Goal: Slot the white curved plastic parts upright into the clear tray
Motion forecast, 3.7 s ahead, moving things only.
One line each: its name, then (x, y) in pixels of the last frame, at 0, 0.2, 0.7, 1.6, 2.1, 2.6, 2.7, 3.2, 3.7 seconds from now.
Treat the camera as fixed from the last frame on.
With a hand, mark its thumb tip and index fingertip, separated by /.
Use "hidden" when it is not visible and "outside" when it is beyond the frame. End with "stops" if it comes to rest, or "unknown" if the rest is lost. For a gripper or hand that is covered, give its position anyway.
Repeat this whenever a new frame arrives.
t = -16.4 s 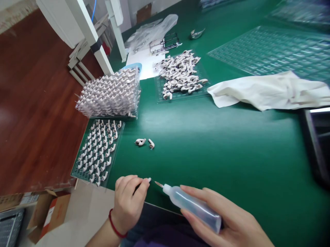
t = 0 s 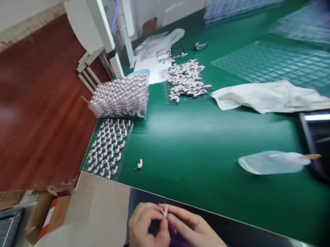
clear tray with rows of white parts: (107, 148) (107, 148) (107, 148) (107, 148) (107, 148) (107, 148) (107, 148) (108, 154) (105, 157)
white curved plastic part: (166, 211) (173, 207) (174, 205) (174, 203) (108, 182) (83, 170) (84, 169) hidden hidden
left hand: (158, 216)/(163, 221) (176, 217)/(175, 216) (172, 211)/(173, 214) (173, 209)/(173, 213) (105, 187)/(107, 187) (82, 171)/(85, 172) (83, 171)/(85, 172) (87, 187)/(93, 184) (89, 188)/(91, 180)

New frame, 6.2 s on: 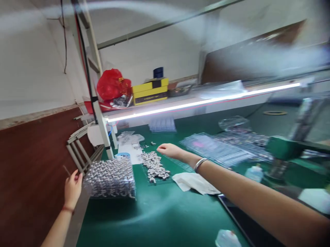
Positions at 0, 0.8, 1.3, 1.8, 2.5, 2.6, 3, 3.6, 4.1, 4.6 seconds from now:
clear slotted plastic tray: (181, 163) (193, 157) (147, 238) outside outside outside outside outside stops
clear tray heaped with white parts: (155, 168) (155, 168) (155, 168) (155, 168) (155, 168) (155, 168) (155, 168) (162, 186) (175, 233) (177, 236)
right hand: (157, 151)/(157, 150) (181, 158)/(182, 154) outside outside outside/(121, 239) outside/(121, 240) (142, 212)/(139, 202) (161, 209)/(160, 201) outside outside/(238, 231)

